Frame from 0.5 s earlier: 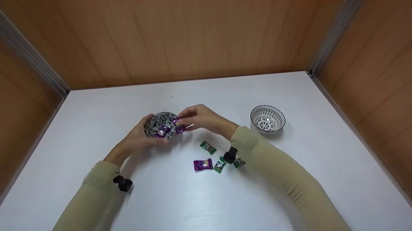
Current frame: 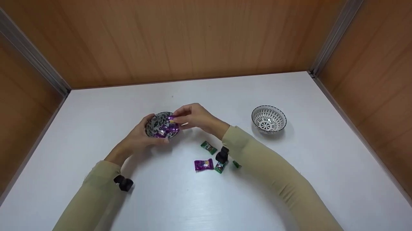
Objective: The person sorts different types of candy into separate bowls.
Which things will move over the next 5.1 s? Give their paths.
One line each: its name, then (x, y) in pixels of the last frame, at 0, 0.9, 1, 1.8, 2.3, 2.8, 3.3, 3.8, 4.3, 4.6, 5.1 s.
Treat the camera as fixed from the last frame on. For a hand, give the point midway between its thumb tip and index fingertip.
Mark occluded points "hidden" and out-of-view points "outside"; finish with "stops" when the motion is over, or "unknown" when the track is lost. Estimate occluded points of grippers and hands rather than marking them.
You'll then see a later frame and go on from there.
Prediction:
purple wrapped candy: (173, 124) (169, 131) stops
purple wrapped candy: (204, 165) (204, 165) (204, 165) (204, 165) (204, 165) (204, 165) (203, 165) (205, 166) (202, 166) (198, 163) (195, 160)
right hand: (170, 120) (171, 119) (173, 120) (181, 136) (192, 156) (195, 164) (194, 165) (197, 168) (193, 164) (189, 160) (186, 156)

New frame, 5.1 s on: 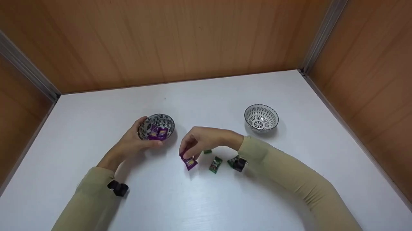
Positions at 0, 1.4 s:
purple wrapped candy: (189, 161) (164, 122)
right hand: (180, 157) (160, 118)

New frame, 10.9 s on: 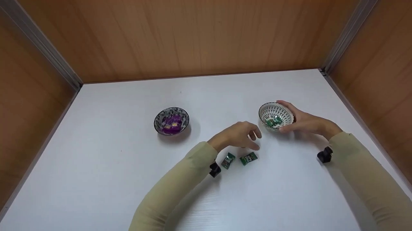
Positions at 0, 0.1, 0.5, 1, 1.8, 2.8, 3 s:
green wrapped candy: (248, 158) (248, 158) (250, 157) (251, 157) (254, 155) (269, 116) (269, 111)
left hand: (256, 144) (256, 149) (252, 159) (249, 161) (252, 161) (268, 117) (270, 111)

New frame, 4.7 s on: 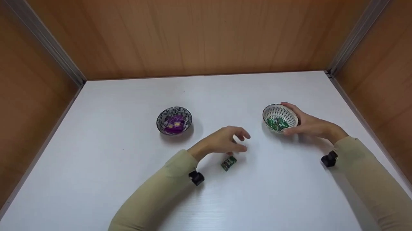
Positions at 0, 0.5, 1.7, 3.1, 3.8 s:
green wrapped candy: (229, 163) (230, 162) (234, 163) (278, 113) hidden
left hand: (245, 144) (224, 164) (228, 165) (274, 116) (278, 113)

